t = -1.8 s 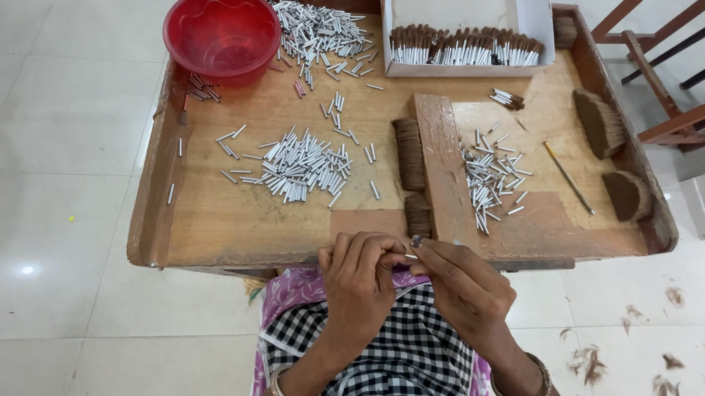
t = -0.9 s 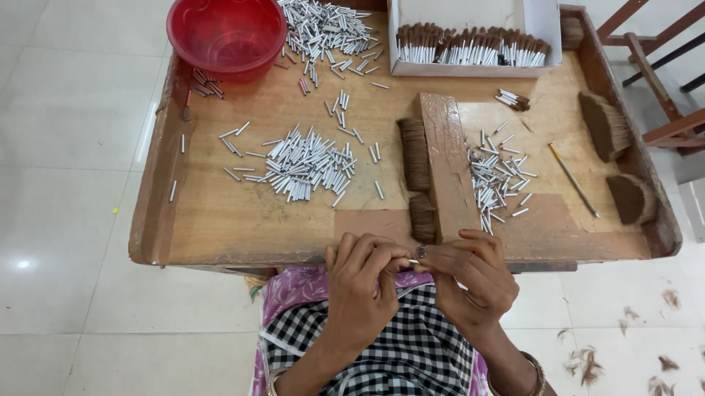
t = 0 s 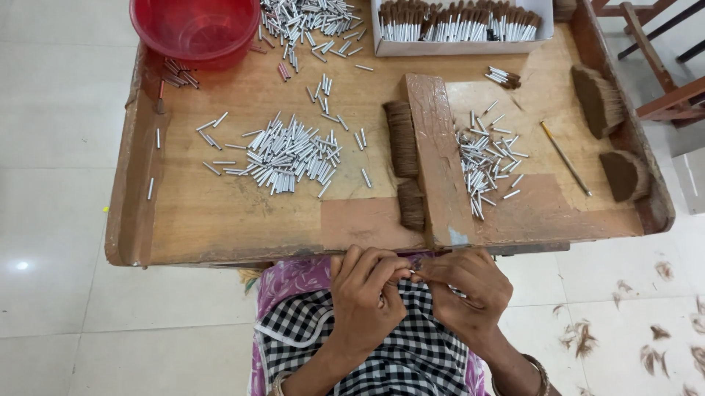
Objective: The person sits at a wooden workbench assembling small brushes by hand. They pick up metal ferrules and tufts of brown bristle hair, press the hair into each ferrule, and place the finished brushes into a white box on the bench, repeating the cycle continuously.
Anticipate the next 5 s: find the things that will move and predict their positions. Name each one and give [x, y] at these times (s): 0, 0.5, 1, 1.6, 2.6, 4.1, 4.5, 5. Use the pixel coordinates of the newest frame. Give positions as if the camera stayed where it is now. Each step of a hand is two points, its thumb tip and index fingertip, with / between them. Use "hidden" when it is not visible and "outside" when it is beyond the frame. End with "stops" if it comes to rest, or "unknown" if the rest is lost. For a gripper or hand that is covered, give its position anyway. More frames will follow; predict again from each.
silver metal ferrule: [324, 189] [324, 189] [324, 189] [324, 189] [403, 246] [408, 255] hidden hidden
tuft of brown bristle hair: hidden hidden [431, 232] [440, 249] [413, 246] [417, 254] hidden hidden
left hand: [393, 267]/[401, 266] [415, 261]/[400, 215] [418, 235]/[418, 218] [431, 246]/[431, 241] [393, 245]/[392, 242] [392, 249]/[396, 253] [418, 253]/[406, 214] [418, 230]/[416, 204]
right hand: [437, 268]/[426, 267] [426, 237]/[428, 225] [439, 239]/[443, 232] [455, 243]/[450, 238] [424, 246]/[421, 243] [433, 250]/[427, 249] [464, 225]/[469, 211] [429, 222]/[433, 214]

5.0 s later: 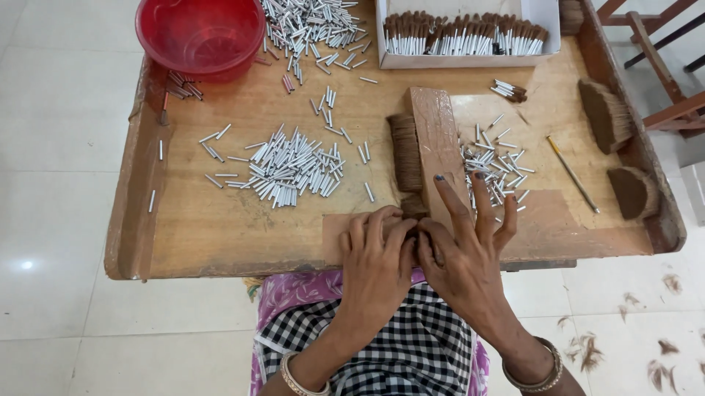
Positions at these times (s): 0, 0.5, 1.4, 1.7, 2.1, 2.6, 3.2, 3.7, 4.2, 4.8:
silver metal ferrule: [369, 191] [369, 191] [369, 191] [388, 223] [417, 268] [404, 258] [409, 262] hidden hidden hidden
tuft of brown bristle hair: [415, 230] [428, 258] [429, 258] [424, 252] [423, 261] [410, 256] [416, 262] hidden hidden hidden
tuft of brown bristle hair: hidden hidden hidden hidden hidden hidden hidden hidden [416, 230] [424, 254]
left hand: [411, 245]/[408, 219] [410, 254]/[415, 247] [401, 240]/[401, 234] [369, 220]/[371, 216] [408, 262]/[407, 262] [395, 249]/[391, 249] [392, 255]/[393, 258] [412, 272]/[393, 225] [411, 240]/[408, 221] [418, 247]/[415, 243]
right hand: [422, 236]/[425, 228] [429, 258]/[439, 253] [446, 258]/[435, 255] [448, 260]/[437, 253] [440, 263]/[436, 259] [424, 264]/[420, 246] [435, 258]/[426, 252] [431, 236]/[438, 222] [421, 239]/[423, 231] [434, 253]/[443, 232]

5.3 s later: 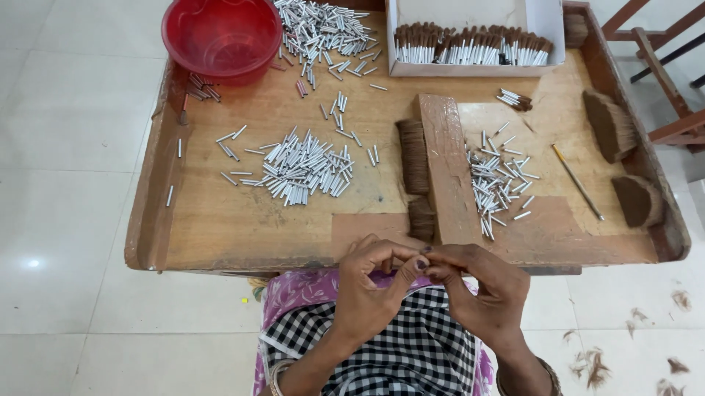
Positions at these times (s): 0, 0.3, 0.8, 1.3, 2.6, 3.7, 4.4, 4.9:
silver metal ferrule: [343, 190] [360, 205] [391, 229] [422, 267] [427, 281] hidden hidden hidden
tuft of brown bristle hair: hidden hidden hidden hidden hidden [443, 245] [434, 260] [410, 252]
left hand: [425, 265]/[417, 259] [374, 217]/[369, 209] [368, 235]/[366, 223] [406, 263]/[407, 262] [407, 277]/[411, 275] [433, 243]/[433, 219] [429, 264]/[425, 258] [327, 206]/[325, 201]
right hand: [447, 260]/[440, 253] [449, 254]/[434, 250] [439, 261]/[434, 255] [451, 264]/[442, 261] [455, 272]/[447, 272] [451, 253]/[457, 245] [455, 259]/[447, 254] [442, 256]/[427, 253]

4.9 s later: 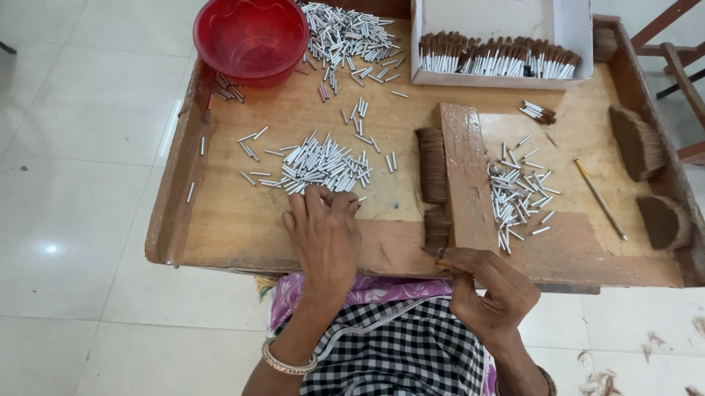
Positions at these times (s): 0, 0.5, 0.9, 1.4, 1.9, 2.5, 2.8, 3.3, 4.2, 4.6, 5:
silver metal ferrule: [360, 200] [440, 266] [437, 260] [437, 257] [439, 267] [451, 281] [489, 167] stops
tuft of brown bristle hair: [433, 253] [446, 262] [441, 262] [440, 261] [442, 268] hidden hidden hidden hidden hidden hidden
tuft of brown bristle hair: hidden hidden hidden hidden hidden hidden hidden [449, 232] [452, 256] [439, 246] [437, 247]
left hand: [352, 204]/[350, 199] [427, 262]/[427, 259] [422, 255]/[420, 254] [424, 253]/[419, 251] [418, 265]/[423, 264] [426, 275]/[432, 276] [442, 258]/[432, 214] [445, 237]/[442, 220] [448, 259]/[447, 255] [366, 191]/[362, 185] [403, 231]/[401, 226]
right hand: [465, 258]/[451, 255] [457, 265]/[455, 260] [466, 268]/[454, 257] [455, 272]/[447, 253] [456, 268]/[453, 264] [466, 281]/[462, 278] [463, 233]/[465, 218] [460, 241]/[459, 233] [477, 260]/[466, 249] [473, 252]/[458, 243] [453, 256]/[449, 251]

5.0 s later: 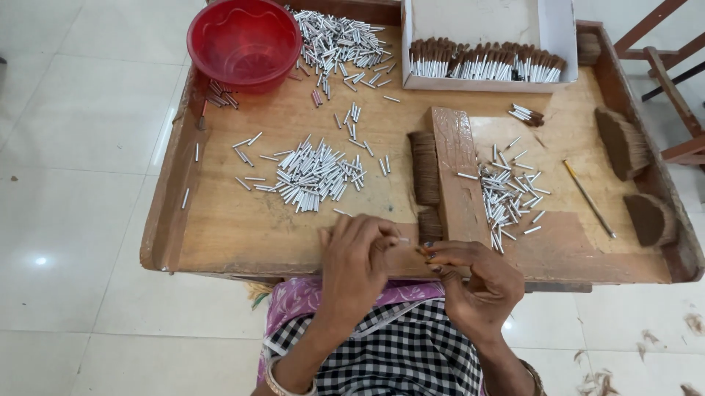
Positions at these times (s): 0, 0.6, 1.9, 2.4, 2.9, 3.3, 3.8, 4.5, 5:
silver metal ferrule: [400, 240] [422, 264] [438, 279] [460, 250] hidden hidden hidden hidden hidden
silver metal ferrule: [342, 212] [334, 234] [334, 234] [334, 234] [334, 234] [334, 234] [334, 234] [357, 239] [406, 274]
tuft of brown bristle hair: hidden hidden hidden hidden [435, 228] [453, 245] [451, 268] [399, 263] [413, 271]
left hand: [390, 237]/[387, 232] [405, 258]/[407, 258] [417, 273]/[421, 278] [422, 265]/[422, 242] [431, 243]/[430, 218] [443, 241]/[443, 222] [447, 268]/[445, 265] [337, 253]/[341, 239] [393, 270]/[393, 271]
right hand: [440, 260]/[435, 256] [449, 264]/[442, 257] [457, 283]/[450, 274] [475, 257]/[469, 254] [442, 237]/[442, 229] [461, 254]/[466, 245] [477, 264]/[467, 257] [420, 266]/[411, 265] [423, 270]/[421, 270]

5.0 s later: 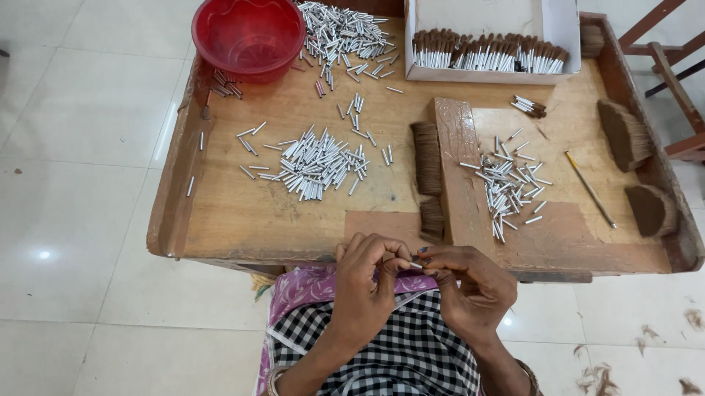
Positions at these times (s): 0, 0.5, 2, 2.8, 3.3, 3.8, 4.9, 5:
silver metal ferrule: [354, 187] [354, 187] [354, 187] [354, 187] [354, 187] [354, 187] [437, 254] [433, 252]
tuft of brown bristle hair: hidden hidden hidden [460, 240] [457, 252] [442, 250] [453, 253] [446, 250]
left hand: [403, 260]/[404, 261] [399, 255]/[400, 257] [433, 260]/[424, 221] [450, 235]/[451, 217] [450, 246]/[451, 246] [412, 230]/[411, 226] [430, 244]/[424, 245] [430, 243]/[425, 244]
right hand: [433, 261]/[431, 261] [441, 261]/[433, 255] [494, 241]/[503, 224] [470, 249]/[475, 240] [477, 250]/[469, 244] [468, 253]/[455, 246] [466, 257]/[460, 240] [461, 258]/[458, 241]

